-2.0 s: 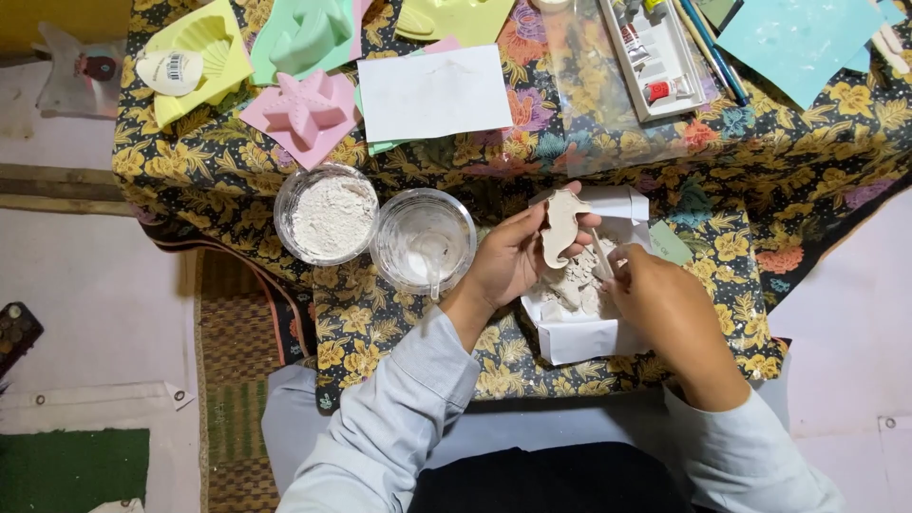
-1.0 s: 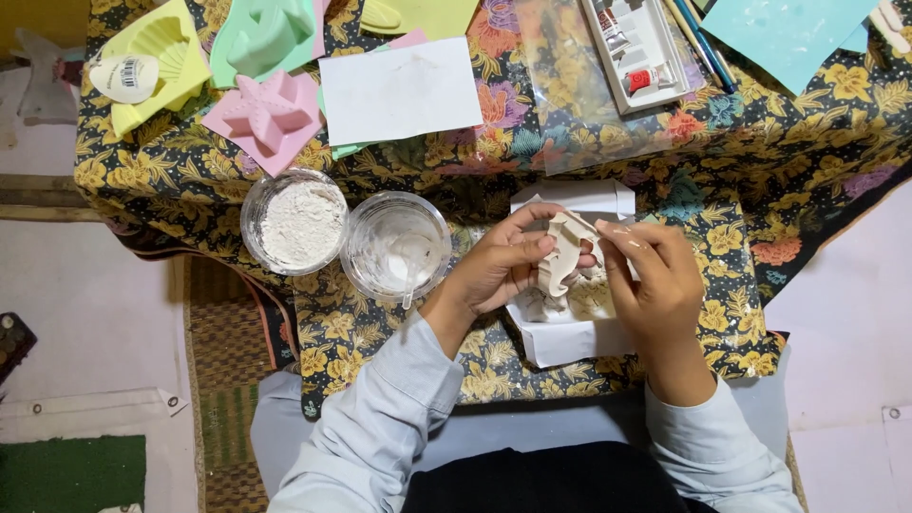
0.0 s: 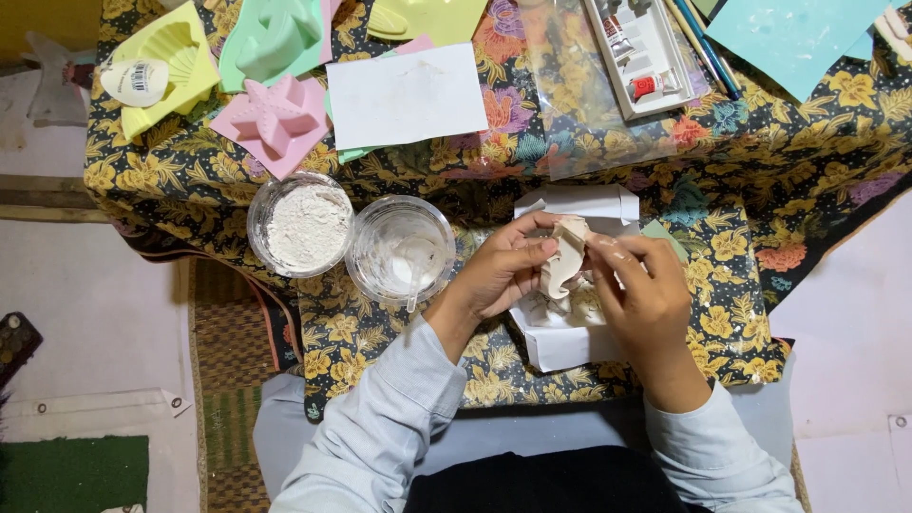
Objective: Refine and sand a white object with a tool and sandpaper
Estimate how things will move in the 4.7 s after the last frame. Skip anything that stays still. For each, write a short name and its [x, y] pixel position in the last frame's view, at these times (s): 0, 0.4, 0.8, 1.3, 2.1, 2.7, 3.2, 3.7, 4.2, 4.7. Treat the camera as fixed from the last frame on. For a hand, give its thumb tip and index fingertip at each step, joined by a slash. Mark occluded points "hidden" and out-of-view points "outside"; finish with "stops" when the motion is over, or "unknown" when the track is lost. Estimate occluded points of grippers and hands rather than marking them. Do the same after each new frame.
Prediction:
white plaster seahorse figure: [566, 256] [563, 258] [564, 259] [559, 252] [547, 232] [546, 232] [543, 225] stops
flat wooden stick: [577, 237] [576, 241] [576, 242] [563, 246] [578, 239] [573, 244] [572, 245] [566, 249] [565, 253] [557, 256]
left hand: [550, 243]/[562, 226] [554, 243]/[568, 229] [553, 243]/[569, 230] [545, 241]/[557, 224] [528, 222]/[547, 194] [532, 221]/[552, 193] [528, 217]/[546, 189] [525, 212]/[541, 189] stops
right hand: [599, 250]/[594, 242] [601, 245]/[594, 240] [603, 244]/[593, 241] [599, 251]/[580, 246] [603, 249]/[596, 237] [598, 254]/[589, 248] [597, 255]/[592, 246] [587, 256]/[583, 252] [586, 258]/[582, 254] [579, 262]/[577, 261]

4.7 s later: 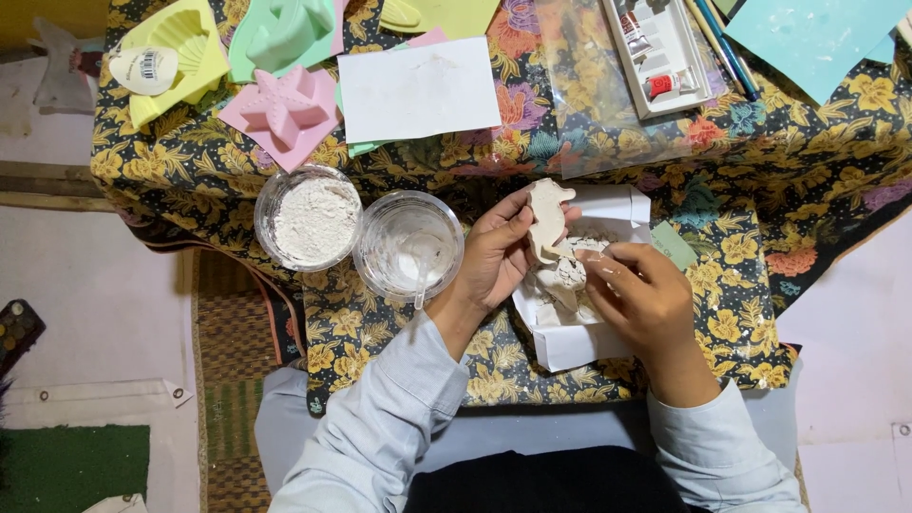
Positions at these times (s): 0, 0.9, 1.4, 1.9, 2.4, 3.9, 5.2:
white plaster seahorse figure: [547, 218] [568, 239] [572, 252] stops
flat wooden stick: [566, 254] [570, 252] [593, 234] [605, 228] [594, 240] [595, 246] [593, 248]
left hand: [531, 207]/[547, 186] [549, 228]/[561, 215] [559, 236]/[568, 223] [567, 246]/[579, 209] [577, 256]/[579, 213] [582, 268]/[572, 225] [578, 275]/[565, 233]
right hand: [588, 260]/[586, 259] [594, 257]/[594, 253] [615, 242]/[613, 237] [623, 239]/[625, 236] [607, 251]/[614, 249] [612, 258]/[611, 258] [604, 258]/[610, 257]

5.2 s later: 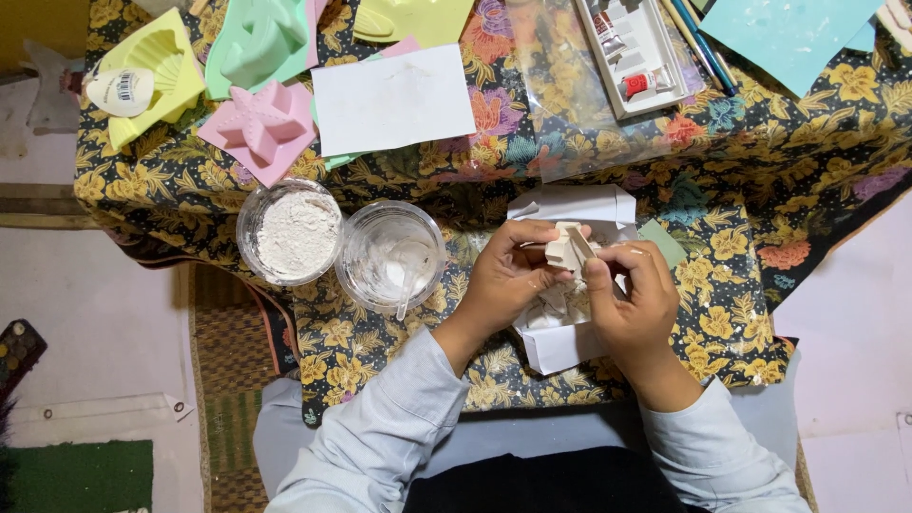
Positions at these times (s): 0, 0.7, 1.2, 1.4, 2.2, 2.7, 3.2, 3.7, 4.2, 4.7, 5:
white plaster seahorse figure: [567, 248] [555, 248] [557, 251] [552, 250] [546, 248] [544, 243] [539, 231] [541, 231] [561, 244] [562, 243] [567, 248]
flat wooden stick: [583, 247] [581, 244] [590, 235] [577, 244] [577, 253] [577, 250] [569, 263] stops
left hand: [569, 274]/[554, 233] [541, 247]/[540, 206] [546, 247]/[547, 206] [540, 241]/[543, 201] [530, 237]/[542, 205] [530, 232]/[540, 196] [521, 223]/[532, 188] [524, 222]/[534, 190] [551, 239]/[556, 208] stops
right hand: [594, 256]/[600, 255] [606, 251]/[603, 247] [615, 245]/[611, 243] [605, 251]/[600, 248] [603, 250]/[597, 254] [608, 246]/[601, 252] [605, 252]/[590, 265] [617, 254]/[587, 261] [596, 247]/[591, 254] stops

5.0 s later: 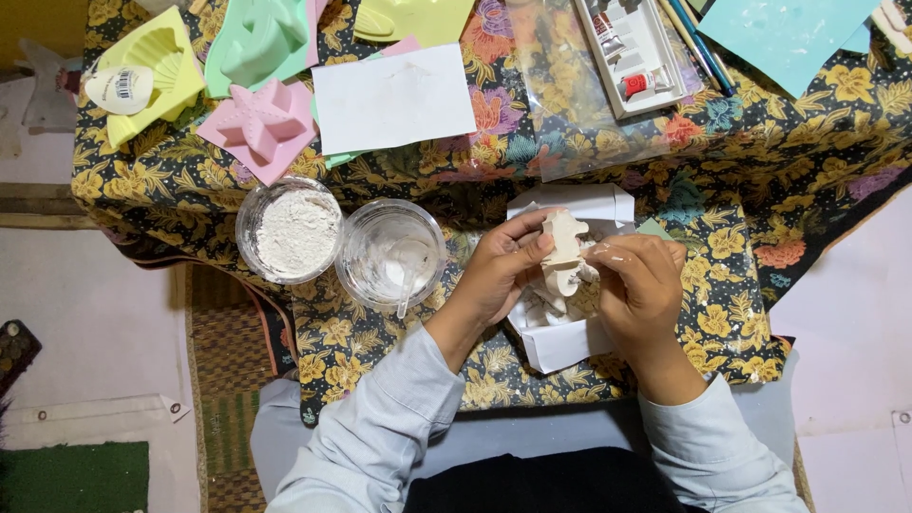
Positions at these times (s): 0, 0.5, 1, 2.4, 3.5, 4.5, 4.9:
white plaster seahorse figure: [564, 248] [559, 243] [552, 240] [586, 281] [519, 227] [540, 240] [546, 252]
flat wooden stick: [569, 265] [567, 267] [566, 274] [666, 230] [587, 240] [563, 258] [570, 253]
left hand: [550, 234]/[557, 210] [545, 233]/[551, 209] [535, 227]/[543, 203] [572, 292]/[597, 265] [520, 244]/[506, 194] [533, 238]/[537, 196] [539, 244]/[547, 207]
right hand: [592, 247]/[586, 256] [598, 246]/[585, 256] [599, 253]/[581, 269] [675, 243]/[669, 231] [599, 248]/[603, 241] [586, 256]/[581, 253] [591, 253]/[587, 250]

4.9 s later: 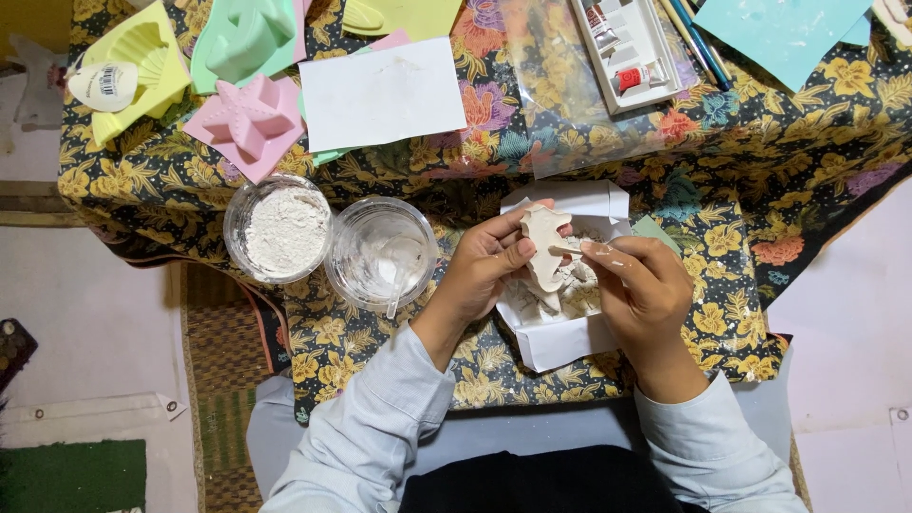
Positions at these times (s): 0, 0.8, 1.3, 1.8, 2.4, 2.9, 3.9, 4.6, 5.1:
white plaster seahorse figure: [544, 247] [539, 250] [558, 257] [567, 253] [561, 248] [556, 253] [533, 233] [513, 211] [510, 213]
flat wooden stick: [569, 248] [562, 257] [571, 243] [592, 235] [584, 245] [588, 252] [549, 265] [563, 235] [561, 234]
left hand: [538, 239]/[545, 201] [529, 239]/[542, 205] [549, 259]/[553, 215] [559, 271]/[564, 238] [554, 260]/[564, 235] [553, 274]/[547, 222] [511, 219]/[526, 196] [508, 219]/[501, 180] [508, 221]/[491, 185]
right hand: [590, 247]/[586, 245] [585, 254]/[578, 256] [595, 250]/[591, 243] [611, 244]/[613, 233] [603, 248]/[607, 240] [605, 255]/[608, 248] [576, 261]/[564, 260] [586, 244]/[584, 236] [585, 248]/[581, 237]

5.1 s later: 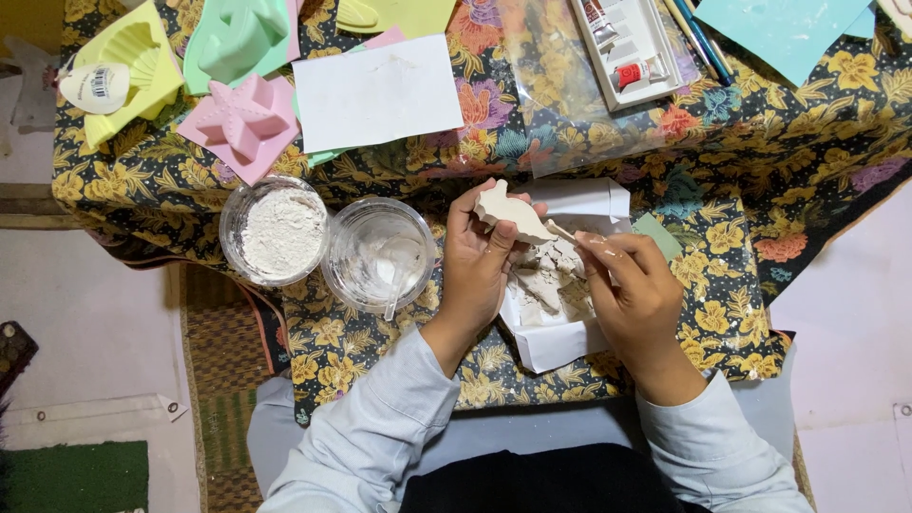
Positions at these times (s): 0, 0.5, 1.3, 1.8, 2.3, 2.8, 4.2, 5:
white plaster seahorse figure: [512, 212] [509, 218] [516, 232] [517, 235] [518, 241] [519, 242] [522, 245] [529, 219]
flat wooden stick: [563, 234] [562, 233] [565, 232] [559, 233] [558, 235] [557, 247] [551, 260] [629, 214]
left hand: [509, 220]/[492, 184] [511, 228]/[486, 190] [533, 251]/[495, 214] [535, 252]/[495, 220] [540, 256]/[500, 227] [541, 255]/[498, 229] [543, 256]/[505, 242] [525, 236]/[517, 170]
right hand: [587, 247]/[583, 237] [584, 249]/[580, 239] [585, 249]/[582, 238] [579, 255]/[578, 245] [579, 255]/[578, 242] [574, 263]/[575, 249] [569, 274]/[568, 261] [668, 208]/[663, 208]

